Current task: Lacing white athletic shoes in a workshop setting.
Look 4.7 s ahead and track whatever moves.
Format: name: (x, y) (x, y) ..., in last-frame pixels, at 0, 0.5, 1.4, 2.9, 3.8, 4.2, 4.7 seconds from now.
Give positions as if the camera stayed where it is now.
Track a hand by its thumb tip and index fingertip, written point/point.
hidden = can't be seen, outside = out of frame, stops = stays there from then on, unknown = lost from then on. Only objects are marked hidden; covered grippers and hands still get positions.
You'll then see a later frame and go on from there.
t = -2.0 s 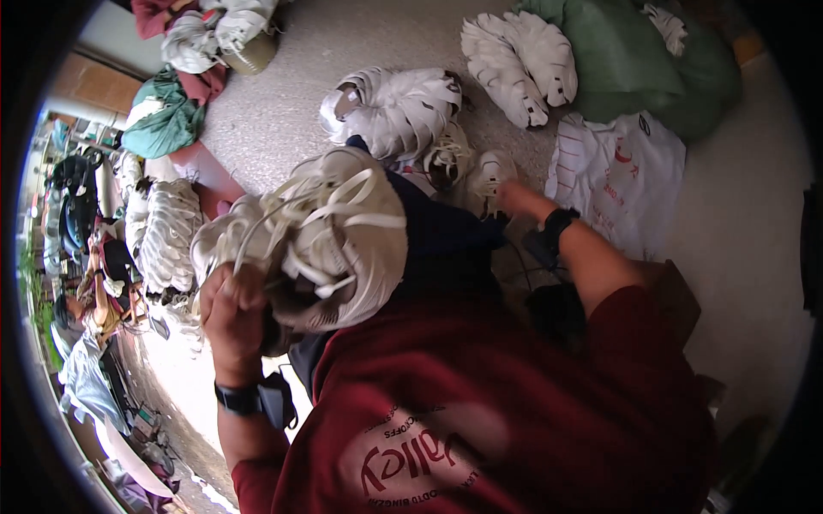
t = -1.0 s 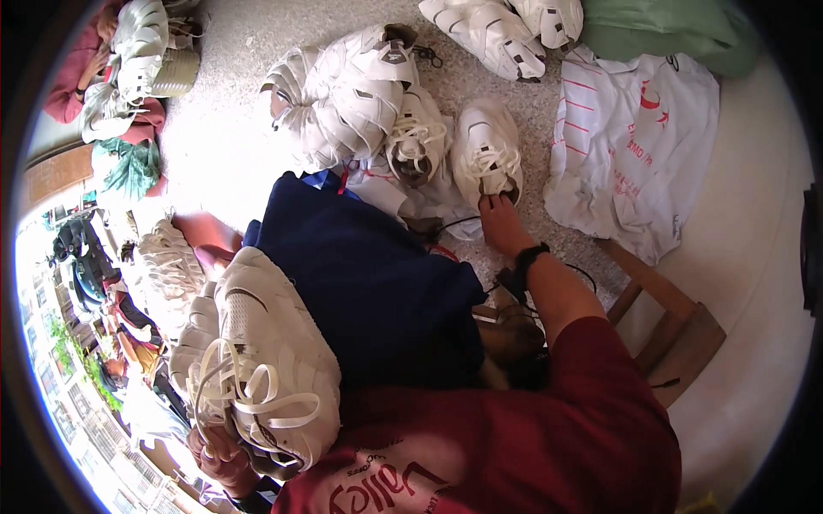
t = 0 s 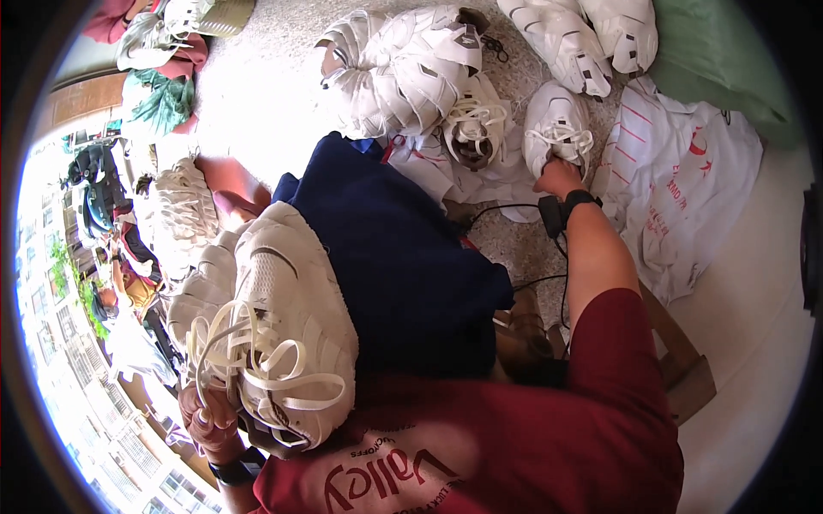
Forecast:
bundle of laced white shoe uppers: (270, 328) (255, 349) (217, 364) (225, 354) (207, 433) (192, 442) (206, 385)
stack of laced white shoe uppers: (557, 131) (561, 147) (265, 449) (267, 432) (230, 439) (261, 482) (241, 417)
left hand: (199, 411)/(220, 424) (223, 388)/(243, 387) (290, 422)/(269, 386) (272, 395)/(255, 364) (280, 461)/(264, 455) (241, 454)/(244, 444) (209, 466)/(224, 453)
right hand: (540, 185)/(547, 166) (564, 171)/(558, 135) outside/(282, 465) (331, 476)/(283, 437) (268, 473)/(286, 466) (180, 491)/(211, 488) (476, 167)/(486, 167)

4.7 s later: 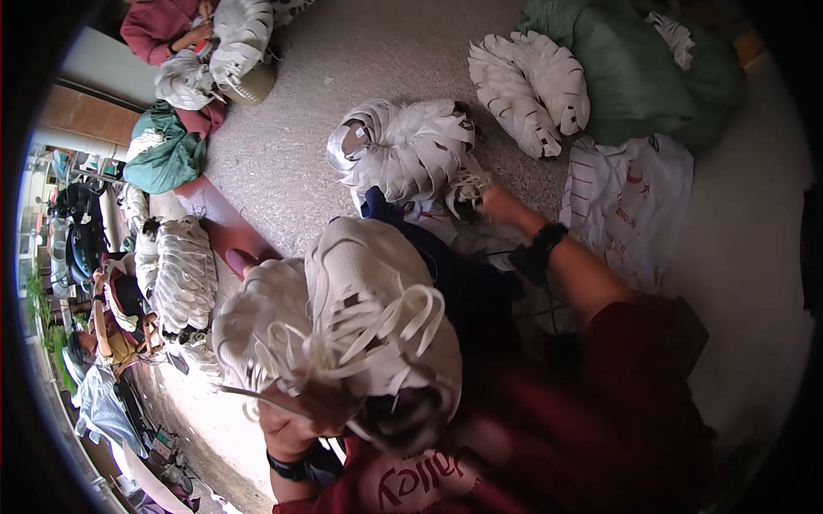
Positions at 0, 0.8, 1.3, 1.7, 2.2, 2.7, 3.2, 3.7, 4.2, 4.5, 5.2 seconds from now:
bundle of laced white shoe uppers: (321, 328) (322, 289) (305, 385) (261, 407) (258, 392) (263, 385) (261, 382) (262, 406) (263, 407) (263, 395) (265, 513)
stack of laced white shoe uppers: (383, 328) (371, 295) (369, 355) hidden hidden hidden hidden hidden hidden hidden hidden
stack of laced white shoe uppers: (468, 186) (472, 196) (498, 189) (345, 425) (358, 357) (374, 286) (361, 341) (347, 346) (349, 337) (351, 351) (321, 506)
white shoelace: hidden hidden (293, 326) hidden hidden hidden hidden hidden hidden hidden (244, 498)
left hand: (306, 428)/(311, 428) (256, 388)/(282, 389) (316, 358)/(329, 345) (353, 375)/(340, 343) (369, 364)/(357, 328) (369, 349)/(348, 311) (384, 352)/(366, 296) (359, 367)/(321, 301) (343, 364)/(308, 303) (323, 349)/(318, 320) outside/(285, 499)
right hand: (478, 213)/(485, 213) (471, 218)/(471, 208) (593, 271)/(584, 176) (441, 481)/(443, 454) (453, 395)/(423, 390) (454, 313)/(436, 303) (437, 364)/(440, 355) (417, 357)/(420, 347) (404, 347)/(400, 328) (378, 393)/(352, 384) (303, 503)/(343, 491)

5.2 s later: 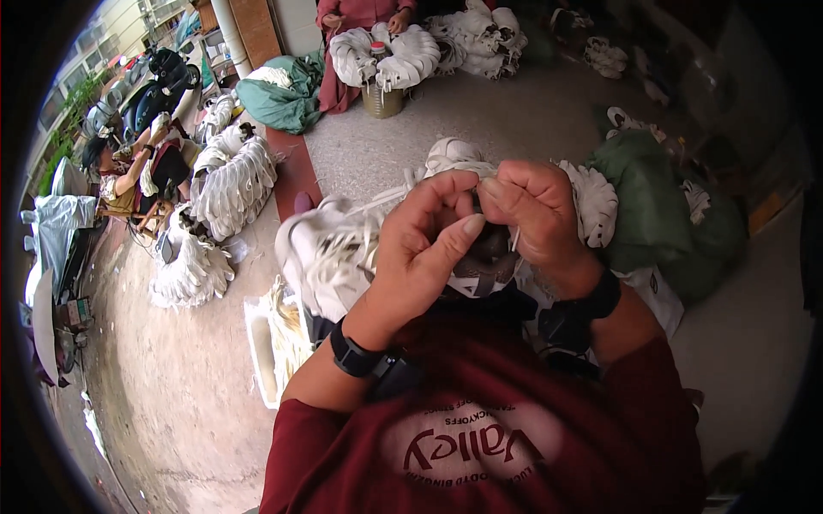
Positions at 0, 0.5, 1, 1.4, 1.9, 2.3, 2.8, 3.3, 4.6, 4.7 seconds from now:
bundle of laced white shoe uppers: (347, 254) (350, 299) (352, 303) (375, 298) (373, 296) (379, 304) (377, 296) (379, 297) (371, 284) (373, 279)
stack of laced white shoe uppers: (469, 225) (479, 263) (459, 289) (447, 288) (437, 285) (438, 302) (441, 292) (433, 293) hidden hidden
white shoelace: (392, 195) (420, 212) (382, 247) (354, 268) (349, 269) (362, 278) (406, 339) (391, 289) (437, 276) (437, 268)
left hand: (471, 220)/(472, 186) (448, 231)/(451, 266) (370, 251)/(396, 289) (340, 259)/(359, 262) (333, 248)/(354, 264) (355, 309)/(353, 269) (387, 267)/(404, 256) (360, 276)/(356, 272) (344, 195)/(354, 210) (342, 195)/(351, 211)
right hand: (483, 193)/(498, 215) (454, 211)/(462, 224) (399, 313)/(404, 280) (391, 281)/(394, 253) (387, 293)/(378, 279) (385, 278)/(385, 287) (398, 281)/(409, 276) (421, 286)/(430, 288) (438, 271)/(450, 283) (448, 259)/(458, 271)

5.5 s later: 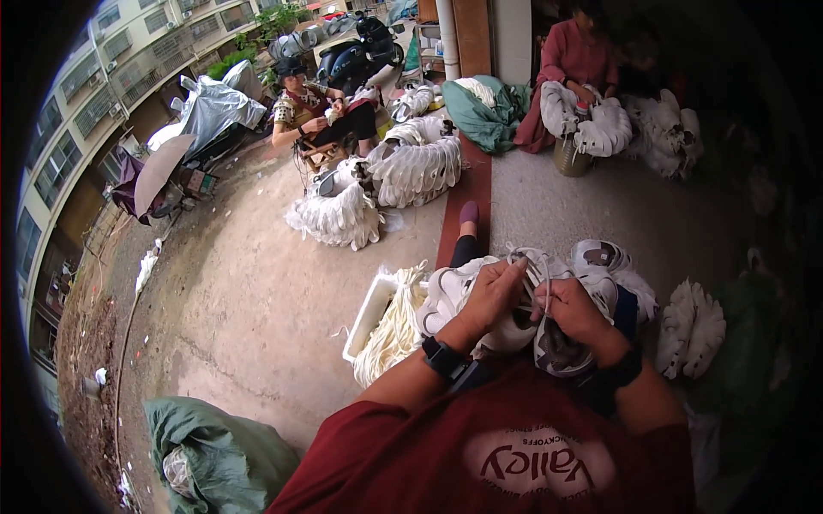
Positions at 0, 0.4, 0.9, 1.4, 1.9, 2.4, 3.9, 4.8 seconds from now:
bundle of laced white shoe uppers: (508, 306) (517, 310) (533, 313) (522, 308) (521, 309) (507, 299) (513, 302) (522, 302)
white shoelace: (540, 276) (542, 277) (538, 297) (542, 329) (538, 335) (541, 322) (551, 300) (563, 327)
left hand: (518, 260)/(518, 283) (543, 266)/(557, 272) (541, 301)/(547, 254) (518, 274)/(511, 267) (536, 311)/(540, 300) (535, 309)/(540, 297) (542, 297)/(542, 287) (543, 322)/(543, 308)
right hand: (541, 300)/(531, 303) (541, 290)/(534, 296) (535, 305)/(530, 307) (541, 315)/(541, 317) (545, 313)/(545, 314) (554, 301)/(554, 298) (551, 313)/(559, 317) (589, 306)/(594, 309)

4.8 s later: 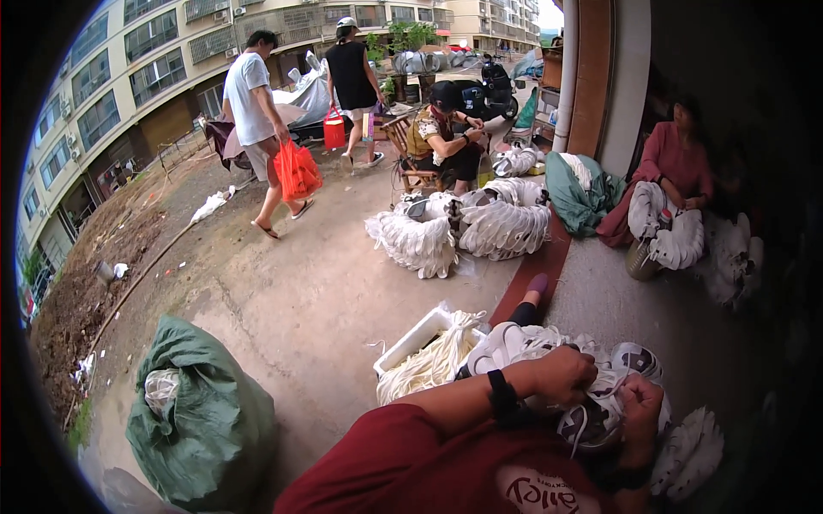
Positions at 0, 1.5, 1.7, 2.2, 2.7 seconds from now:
bundle of laced white shoe uppers: (566, 373) (621, 353) (654, 351) (724, 387) (739, 435)
white shoelace: (592, 405) (645, 293) (694, 283) (752, 336) (749, 414)
left hand: (577, 395)/(581, 384) (632, 313)/(631, 309) (683, 295)/(678, 294) (742, 356)/(739, 349) (745, 431)/(747, 418)
right hand: (620, 393)/(622, 396) (619, 400)/(606, 404) (616, 404)/(596, 403) (693, 398)/(684, 370) (715, 442)/(721, 413)

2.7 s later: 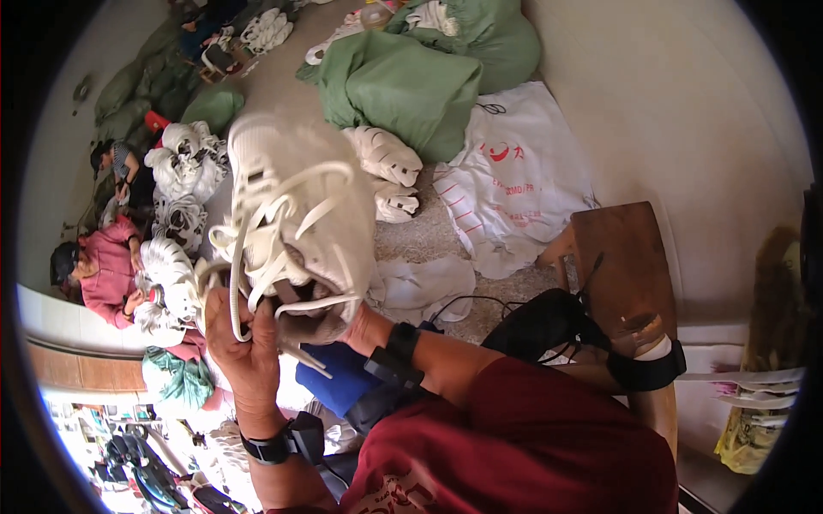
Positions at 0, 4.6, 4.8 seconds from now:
right hand: (321, 255)/(282, 264) (342, 367)/(344, 368) (345, 363)/(346, 363)

